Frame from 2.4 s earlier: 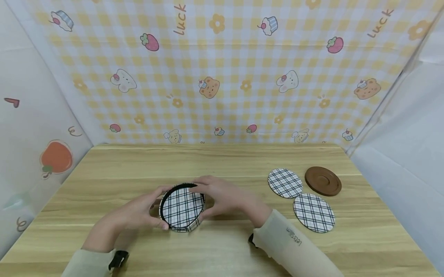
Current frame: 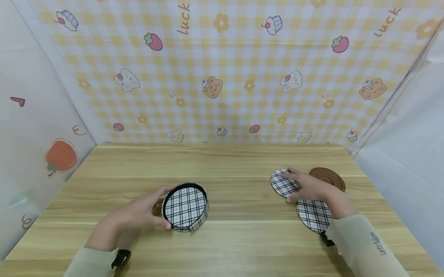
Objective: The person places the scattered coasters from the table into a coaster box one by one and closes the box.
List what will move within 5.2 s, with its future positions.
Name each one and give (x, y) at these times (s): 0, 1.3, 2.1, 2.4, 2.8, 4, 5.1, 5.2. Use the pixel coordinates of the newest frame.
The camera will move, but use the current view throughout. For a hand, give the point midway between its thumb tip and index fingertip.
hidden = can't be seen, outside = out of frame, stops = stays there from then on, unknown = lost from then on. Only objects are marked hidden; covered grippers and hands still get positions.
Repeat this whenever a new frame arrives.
black and white plaid coaster: (287, 184) (282, 180) (265, 180) (256, 180) (246, 182) (203, 191) (182, 204) (182, 204)
right hand: (281, 187) (277, 184) (261, 185) (252, 185) (241, 187) (199, 198) (177, 212) (177, 212)

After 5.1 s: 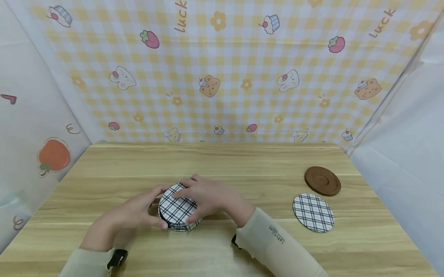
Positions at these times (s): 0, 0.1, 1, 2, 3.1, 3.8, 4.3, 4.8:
right hand: (174, 211) (174, 212) (185, 208) (237, 192) (300, 207) (305, 217) (304, 218) (302, 218)

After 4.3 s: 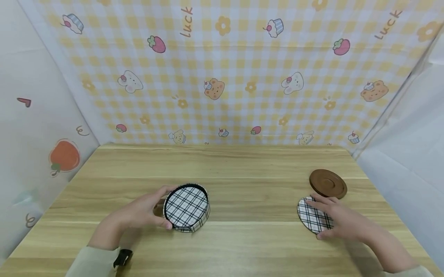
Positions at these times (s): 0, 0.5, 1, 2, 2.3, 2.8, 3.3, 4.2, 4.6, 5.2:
black and white plaid coaster: (318, 215) (316, 216) (306, 213) (272, 202) (260, 199) (234, 196) (213, 198) (184, 203) stops
right hand: (309, 221) (306, 221) (297, 217) (265, 207) (252, 204) (227, 202) (205, 206) (177, 211) (174, 213) (174, 214)

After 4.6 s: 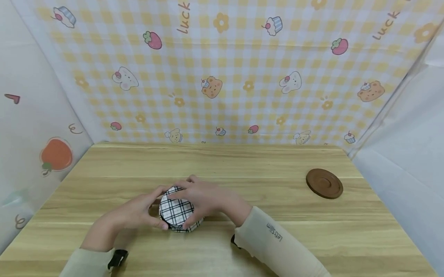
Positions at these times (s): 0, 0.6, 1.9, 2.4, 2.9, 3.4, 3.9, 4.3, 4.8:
round brown wooden lid: (325, 183) (325, 183) (325, 183) (325, 183) (325, 183) (325, 184) (324, 183) (322, 183) (313, 177)
right hand: (170, 214) (171, 215) (237, 191) (289, 182) (311, 181) (319, 187) (317, 186) (315, 185) (308, 179)

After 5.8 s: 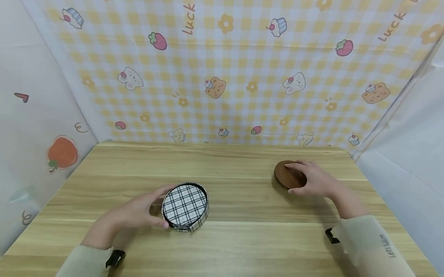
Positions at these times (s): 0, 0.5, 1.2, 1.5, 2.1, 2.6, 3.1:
round brown wooden lid: (291, 175) (276, 176) (241, 182) (226, 185) (195, 196) (183, 201) (182, 202)
right hand: (285, 179) (270, 179) (235, 186) (220, 190) (189, 202) (177, 209) (176, 211)

